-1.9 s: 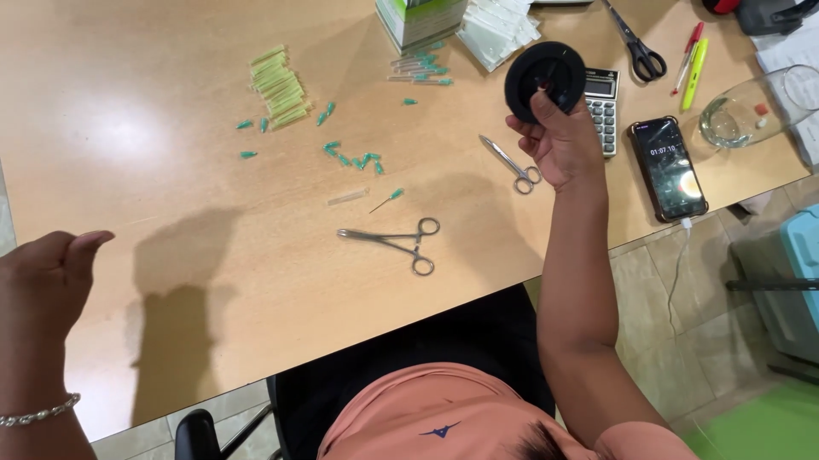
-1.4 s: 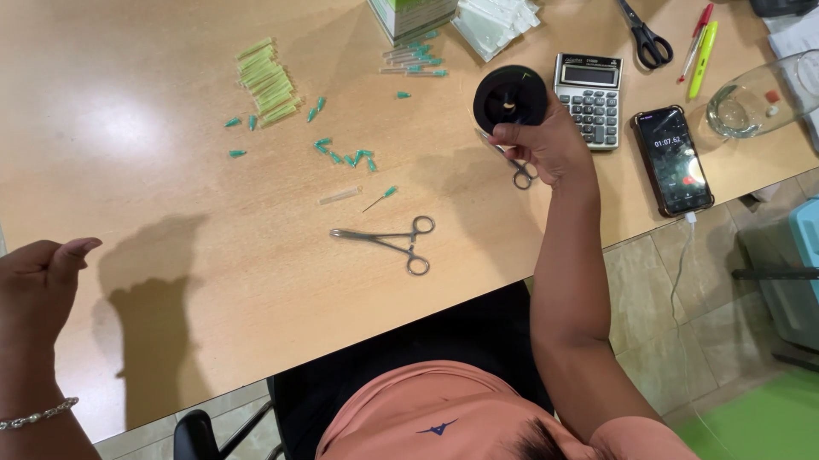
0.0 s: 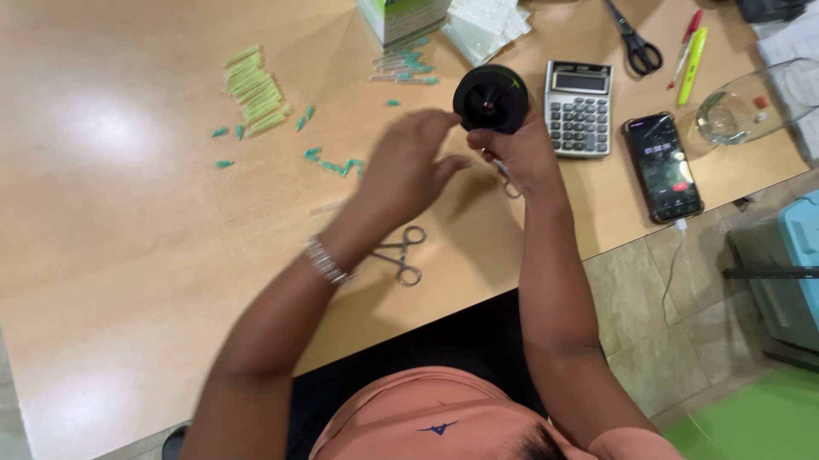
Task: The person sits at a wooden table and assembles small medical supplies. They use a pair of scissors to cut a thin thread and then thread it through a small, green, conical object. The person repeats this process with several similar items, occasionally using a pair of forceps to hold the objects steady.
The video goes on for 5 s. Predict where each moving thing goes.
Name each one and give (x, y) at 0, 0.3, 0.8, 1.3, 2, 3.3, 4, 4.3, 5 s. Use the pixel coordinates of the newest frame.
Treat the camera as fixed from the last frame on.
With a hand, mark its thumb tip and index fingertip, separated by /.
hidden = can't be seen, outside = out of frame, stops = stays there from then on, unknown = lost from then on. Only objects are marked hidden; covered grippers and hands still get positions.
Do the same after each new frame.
black thread spool: (490, 101) (505, 86) (476, 92) stops
small silver scissors: (502, 174) (502, 174) (502, 174) (505, 184) (476, 148) (477, 183) stops
needle with green hub: (373, 206) (373, 206) (373, 206) (373, 206) (373, 206) (373, 206) (373, 206) (354, 191) (298, 146)
thin yellow-green thread: hidden (461, 123) (454, 126) (454, 125) (452, 125) (394, 99) (360, 146) (367, 135) (384, 109)
left hand: (469, 161)/(458, 119) (458, 132)/(457, 128) (448, 130)/(449, 132) (447, 129)/(447, 130) (448, 129)/(449, 131) (387, 106)/(392, 99) (342, 154)/(341, 147) (371, 207)/(371, 193) (302, 155)/(286, 137)
right hand: (467, 139)/(489, 96) (479, 114)/(514, 85) (477, 110)/(512, 91) (520, 203)/(526, 181) (466, 154)/(474, 176) (490, 185)/(492, 182) (378, 144)/(380, 132) (466, 57)/(467, 57) (386, 110)/(391, 104)

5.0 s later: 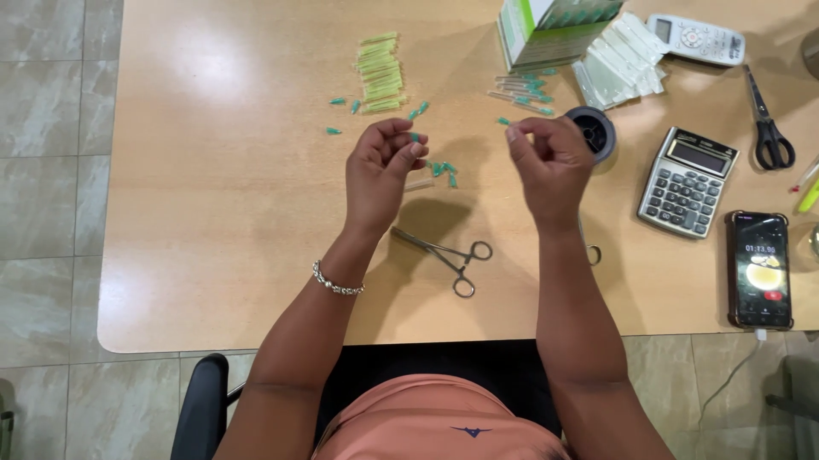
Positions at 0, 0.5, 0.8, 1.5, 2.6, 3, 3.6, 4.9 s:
thin yellow-green thread: (508, 128) (448, 166) stops
right hand: (510, 129)/(517, 125) (450, 169)/(457, 166) (449, 172)/(451, 169) stops

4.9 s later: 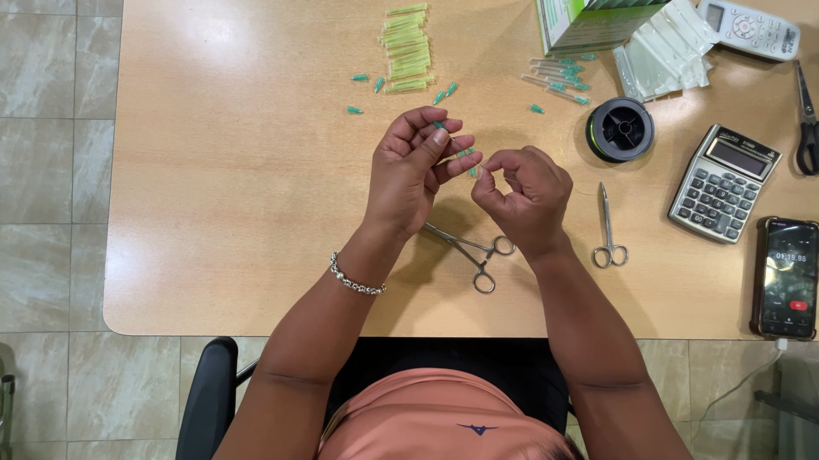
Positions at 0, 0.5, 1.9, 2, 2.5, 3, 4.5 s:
left hand: (441, 132)/(441, 115) (444, 131)/(443, 116) (443, 133)/(444, 118) (441, 133)/(442, 118) (442, 133)/(441, 119) (435, 130)/(432, 105) (435, 127)/(429, 100)

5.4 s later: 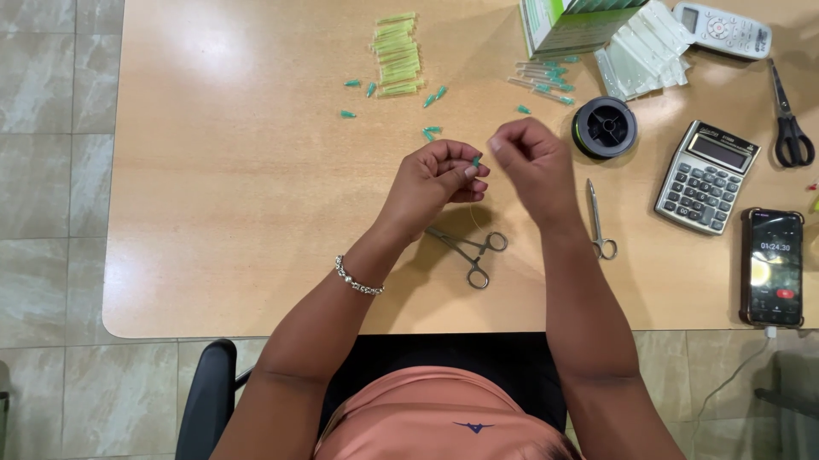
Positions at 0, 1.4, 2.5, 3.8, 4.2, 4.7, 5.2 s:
thin yellow-green thread: (472, 207) (473, 209) (489, 147) (485, 143) stops
right hand: (494, 138)/(492, 135) (516, 127)/(525, 128) (491, 138)/(494, 141) (481, 148)/(485, 160) stops

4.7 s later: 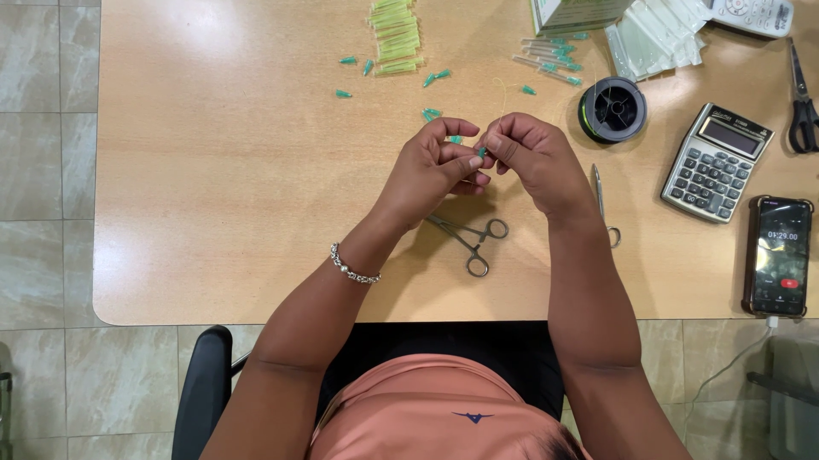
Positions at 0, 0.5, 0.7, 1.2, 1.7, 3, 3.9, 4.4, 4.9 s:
steel forceps: (462, 235) (462, 235) (462, 235) (462, 235) (462, 235) (475, 260) (480, 243) (487, 235) (450, 167)
needle with green hub: (481, 155) (479, 152) (483, 153) (483, 154) (482, 154) (453, 129) (465, 127) (462, 122) (448, 106)
thin yellow-green thread: (486, 132) (484, 131) (488, 130) (488, 130) (487, 130) hidden (529, 138) (518, 132) hidden
left hand: (476, 159)/(474, 133) (474, 157)/(472, 134) (479, 158)/(479, 137) (479, 160)/(480, 137) (480, 159)/(479, 136) (456, 133)/(453, 121) (455, 130)/(454, 118) (450, 125)/(447, 115) (434, 114)/(427, 106)
right hand: (488, 136)/(489, 146) (488, 133)/(489, 142) (490, 127)/(491, 138) (491, 126)/(493, 139) (494, 126)/(491, 133) (505, 273)/(505, 252) (505, 279)/(509, 242) (459, 282)/(497, 253) (428, 224)/(448, 201)

